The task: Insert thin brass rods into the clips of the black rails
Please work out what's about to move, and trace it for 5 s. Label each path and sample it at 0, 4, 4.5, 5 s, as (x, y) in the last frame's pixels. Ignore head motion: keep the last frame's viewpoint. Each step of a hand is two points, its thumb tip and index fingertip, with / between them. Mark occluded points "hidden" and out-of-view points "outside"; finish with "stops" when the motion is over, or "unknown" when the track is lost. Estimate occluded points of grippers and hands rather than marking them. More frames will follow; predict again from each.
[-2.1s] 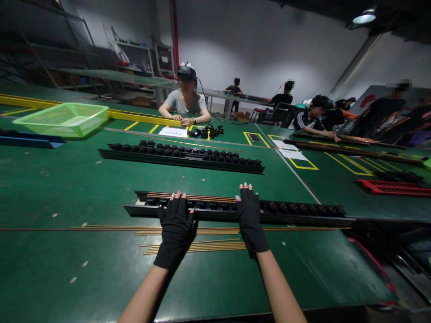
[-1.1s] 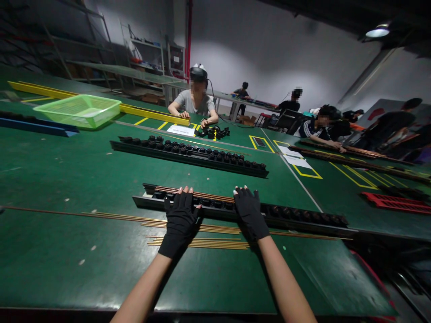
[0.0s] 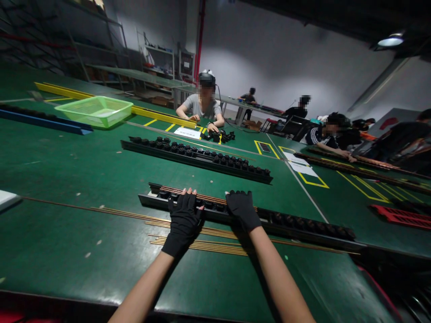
left hand: (201, 206)/(196, 192) (209, 181)/(211, 179) (204, 186)/(208, 181) (198, 172)/(200, 171)
right hand: (228, 196)/(229, 199) (221, 176)/(216, 175) stops

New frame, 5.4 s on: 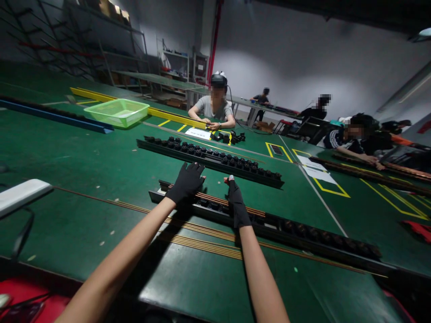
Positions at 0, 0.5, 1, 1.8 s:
left hand: (204, 177)/(205, 171) (198, 171)/(201, 172) (196, 176)/(195, 172) (198, 175)/(200, 164)

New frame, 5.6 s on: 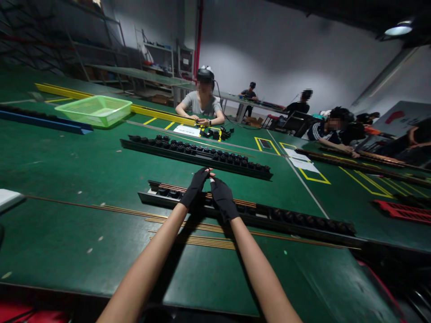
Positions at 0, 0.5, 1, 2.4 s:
right hand: (210, 177)/(207, 180) (220, 183)/(219, 181) unknown

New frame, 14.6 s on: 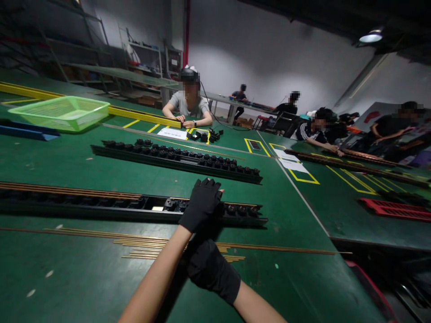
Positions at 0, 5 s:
short thin brass rod: (202, 257) (216, 202)
left hand: (223, 193)/(223, 191) (208, 199)/(211, 198)
right hand: (181, 259)/(179, 261) (220, 186)/(223, 189)

